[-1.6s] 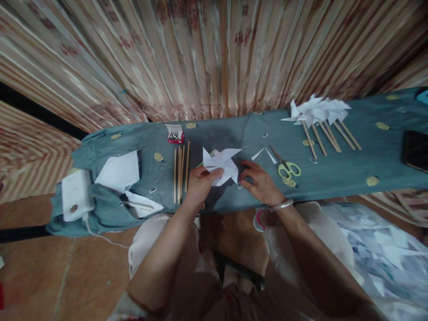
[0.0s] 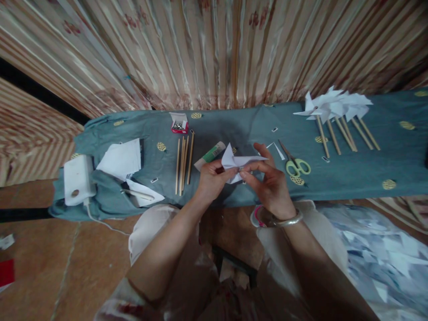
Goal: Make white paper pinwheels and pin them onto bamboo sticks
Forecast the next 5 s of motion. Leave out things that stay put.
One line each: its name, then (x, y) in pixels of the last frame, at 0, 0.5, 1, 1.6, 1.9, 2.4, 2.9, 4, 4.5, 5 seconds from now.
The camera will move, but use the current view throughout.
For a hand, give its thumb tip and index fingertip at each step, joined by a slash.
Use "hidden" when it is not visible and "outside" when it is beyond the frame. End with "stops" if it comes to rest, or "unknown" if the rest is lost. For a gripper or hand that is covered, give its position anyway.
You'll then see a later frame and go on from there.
white paper pinwheel: (238, 166) (237, 165) (238, 166) (237, 166) (237, 166) (237, 167) (237, 168) (244, 173) stops
left hand: (243, 169)/(238, 165) (245, 170)/(240, 166) (245, 171)/(240, 166) (244, 171)/(240, 166) (244, 171)/(239, 166) (244, 173)/(240, 168) (244, 173)/(239, 168) (248, 175)/(242, 175) stops

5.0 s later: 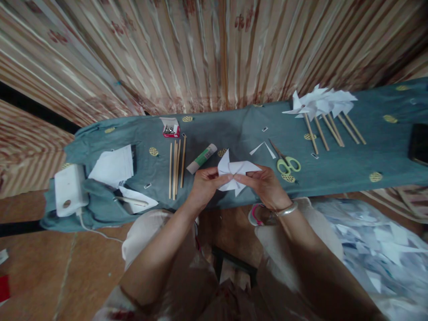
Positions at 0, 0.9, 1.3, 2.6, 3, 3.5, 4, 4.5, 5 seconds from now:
right hand: (233, 179)/(233, 172) (233, 178)/(236, 168) (243, 168)/(244, 160) (240, 169)/(242, 172) (238, 170)/(241, 172) (237, 171)/(239, 173) stops

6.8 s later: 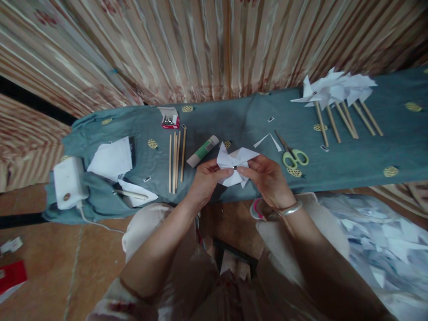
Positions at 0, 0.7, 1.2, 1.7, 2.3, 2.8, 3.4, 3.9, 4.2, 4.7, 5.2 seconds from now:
white paper pinwheel: (235, 165) (235, 165) (235, 167) (232, 164) (232, 166) (233, 167) (234, 168) (234, 168) (232, 168) (226, 163) (234, 164)
right hand: (236, 168)/(238, 157) (235, 170)/(236, 159) (236, 171)/(236, 159) (249, 162)/(254, 156) (236, 172)/(240, 172) (236, 171)/(238, 173) (236, 174)/(239, 176) (236, 172)/(238, 174) (237, 174)/(241, 177) (257, 161)/(257, 161) (247, 158)/(250, 168)

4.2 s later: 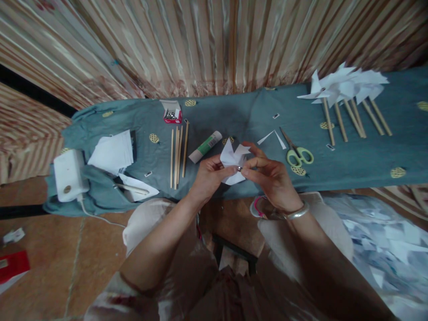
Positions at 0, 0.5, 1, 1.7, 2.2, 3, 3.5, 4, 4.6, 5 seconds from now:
white paper pinwheel: (235, 164) (230, 159) (238, 161) (237, 164) (237, 163) (233, 159) (237, 163) (237, 164) (227, 155) (227, 155)
metal thumbtack: (239, 169) hidden hidden hidden hidden hidden hidden hidden (257, 165) (257, 165)
left hand: (244, 168)/(238, 162) (234, 163)/(232, 157) (238, 167)/(238, 166) (245, 169)/(240, 163) (246, 168)/(239, 162) (236, 162)/(232, 155) (242, 165)/(237, 160) (242, 167)/(236, 161) (231, 156)/(226, 153) (231, 155)/(227, 153)
right hand: (241, 170)/(244, 174) (261, 158)/(261, 158) (252, 154)/(254, 165) (240, 159)/(249, 170) (239, 160)/(248, 170) (258, 154)/(262, 144) (237, 166)/(244, 149) (238, 165)/(241, 151) (265, 151)/(264, 151) (263, 161)/(259, 162)

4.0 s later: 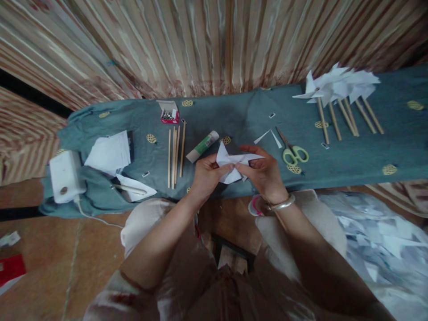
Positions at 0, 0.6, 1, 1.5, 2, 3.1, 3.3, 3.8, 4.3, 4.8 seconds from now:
white paper pinwheel: (233, 163) (223, 154) (224, 154) (225, 155) (226, 156) (232, 161) stops
metal thumbtack: hidden (253, 164) (253, 164) hidden hidden (235, 163) (235, 164) (235, 164) (234, 164) hidden
left hand: (238, 166)/(233, 160) (227, 156)/(223, 153) (227, 155)/(223, 153) (229, 156)/(225, 154) (230, 157)/(226, 155) (237, 161)/(233, 161) stops
right hand: (234, 164)/(238, 151) (260, 150)/(260, 150) (259, 160)/(255, 162) (250, 166)/(249, 169) (253, 170)/(251, 175) (236, 165)/(237, 165) (236, 166)/(237, 165) (237, 166)/(237, 166) (236, 165)/(237, 166) (235, 164)/(241, 161)

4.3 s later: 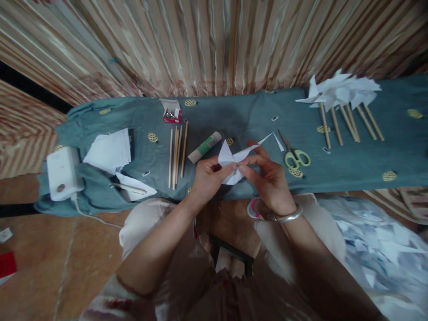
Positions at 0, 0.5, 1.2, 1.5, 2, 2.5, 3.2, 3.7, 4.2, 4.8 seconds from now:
white paper pinwheel: (235, 163) (235, 163) (238, 166) (238, 166) (238, 165) (239, 165) (234, 163) (223, 160) (243, 146) (243, 151)
left hand: (242, 165)/(237, 160) (243, 164)/(238, 161) (245, 167)/(240, 167) (244, 167)/(240, 166) (241, 166)/(237, 167) (242, 166)/(237, 169) (238, 165)/(233, 160) (228, 161)/(224, 158) (181, 148)/(187, 153) (178, 159)/(179, 151)
right hand: (239, 166)/(240, 167) (239, 166)/(244, 163) (241, 170)/(246, 161) (240, 169)/(244, 164) (239, 167)/(241, 162) (239, 168)/(242, 163) (234, 166)/(237, 162) (223, 162)/(227, 155) (244, 146)/(248, 143) (245, 149)/(247, 148)

